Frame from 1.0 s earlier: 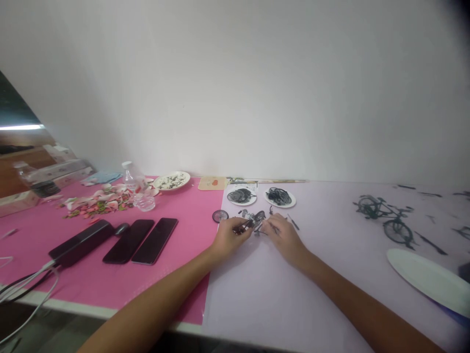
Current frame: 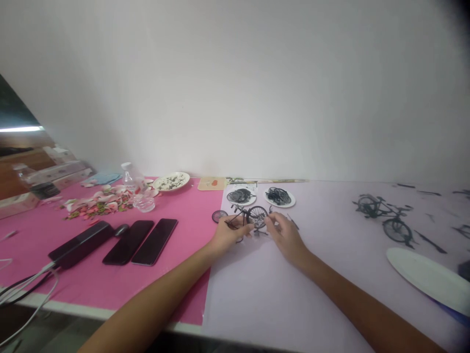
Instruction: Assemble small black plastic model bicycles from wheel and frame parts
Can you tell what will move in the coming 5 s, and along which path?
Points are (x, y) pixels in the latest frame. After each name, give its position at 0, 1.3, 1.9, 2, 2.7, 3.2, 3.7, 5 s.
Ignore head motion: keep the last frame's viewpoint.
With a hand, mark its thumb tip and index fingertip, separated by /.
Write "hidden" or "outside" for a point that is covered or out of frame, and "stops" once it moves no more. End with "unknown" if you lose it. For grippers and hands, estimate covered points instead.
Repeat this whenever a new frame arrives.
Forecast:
right hand: (266, 218)/(267, 225) (263, 222)/(267, 234) (263, 222)/(267, 235) (263, 222)/(266, 234) (263, 223)/(266, 235) (263, 223)/(270, 237) (262, 225)/(266, 233) (262, 223)/(264, 230)

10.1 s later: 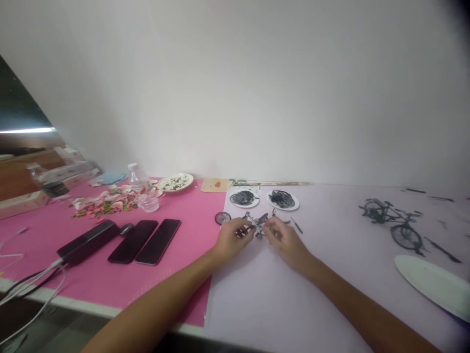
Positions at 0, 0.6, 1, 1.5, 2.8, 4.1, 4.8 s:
left hand: (253, 230)/(253, 228) (253, 231)/(254, 225) (252, 234)/(262, 224) stops

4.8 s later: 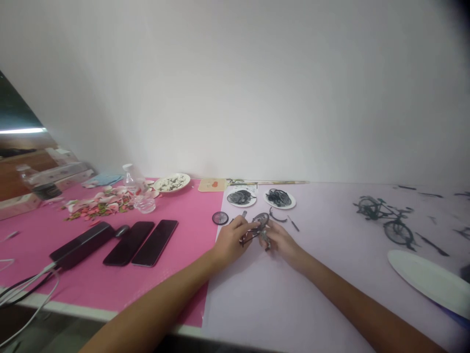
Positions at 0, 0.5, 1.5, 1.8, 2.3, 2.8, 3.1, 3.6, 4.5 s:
partly assembled black model bicycle: (256, 229) (256, 230) (255, 228) (255, 230) (256, 230) (251, 228) (254, 221) (252, 226) (241, 217)
left hand: (251, 235)/(260, 225) (249, 235)/(259, 225) (249, 235)/(258, 224) (248, 235)/(259, 224) (246, 230)/(256, 217) (242, 223)/(238, 199) (243, 230)/(234, 201) (253, 224)/(252, 219) (244, 213)/(242, 216)
right hand: (261, 226)/(258, 226) (260, 226)/(262, 226) (262, 221)/(262, 229) (267, 218)/(263, 231) (263, 221)/(262, 229) (261, 222)/(258, 226) (265, 218)/(261, 218) (260, 224)/(255, 223) (250, 240)/(247, 237)

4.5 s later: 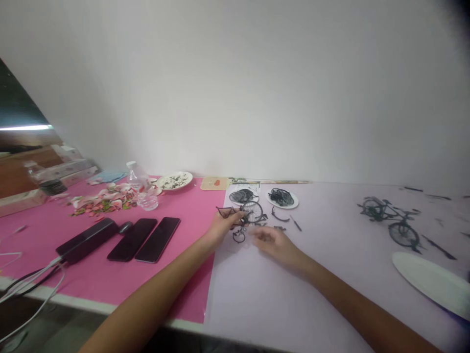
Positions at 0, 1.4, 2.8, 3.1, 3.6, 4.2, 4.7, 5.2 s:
partly assembled black model bicycle: (243, 216) (241, 218) (249, 223) (251, 223) (252, 223) (252, 225) (253, 227) (255, 227)
left hand: (246, 212)/(244, 215) (247, 214)/(243, 218) (250, 223)/(253, 217) (252, 226)/(257, 222) (253, 226)/(256, 221) (255, 228)/(256, 223) (257, 227)/(255, 223) (255, 222)/(254, 225)
right hand: (252, 238)/(249, 236) (248, 254)/(239, 258) (263, 226)/(259, 228) (263, 226)/(262, 225) (264, 225)/(266, 225) (265, 225)/(266, 224) (264, 226)/(266, 223) (263, 228)/(264, 225)

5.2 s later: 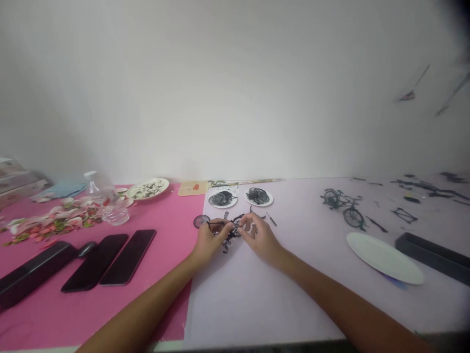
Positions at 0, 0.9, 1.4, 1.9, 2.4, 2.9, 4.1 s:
partly assembled black model bicycle: (234, 227) (230, 227) (231, 228) (231, 228) (236, 232) (237, 235) (210, 203)
left hand: (233, 223)/(232, 226) (230, 218)/(230, 225) (231, 220)/(231, 224) (233, 221)/(231, 225) (224, 222)/(237, 225) (240, 233)/(239, 222) (206, 211)/(207, 205)
right hand: (241, 228)/(242, 224) (244, 223)/(245, 214) (242, 221)/(241, 230) (239, 226)/(239, 228) (244, 219)/(245, 222) (239, 228)/(237, 226) (226, 258)/(217, 248)

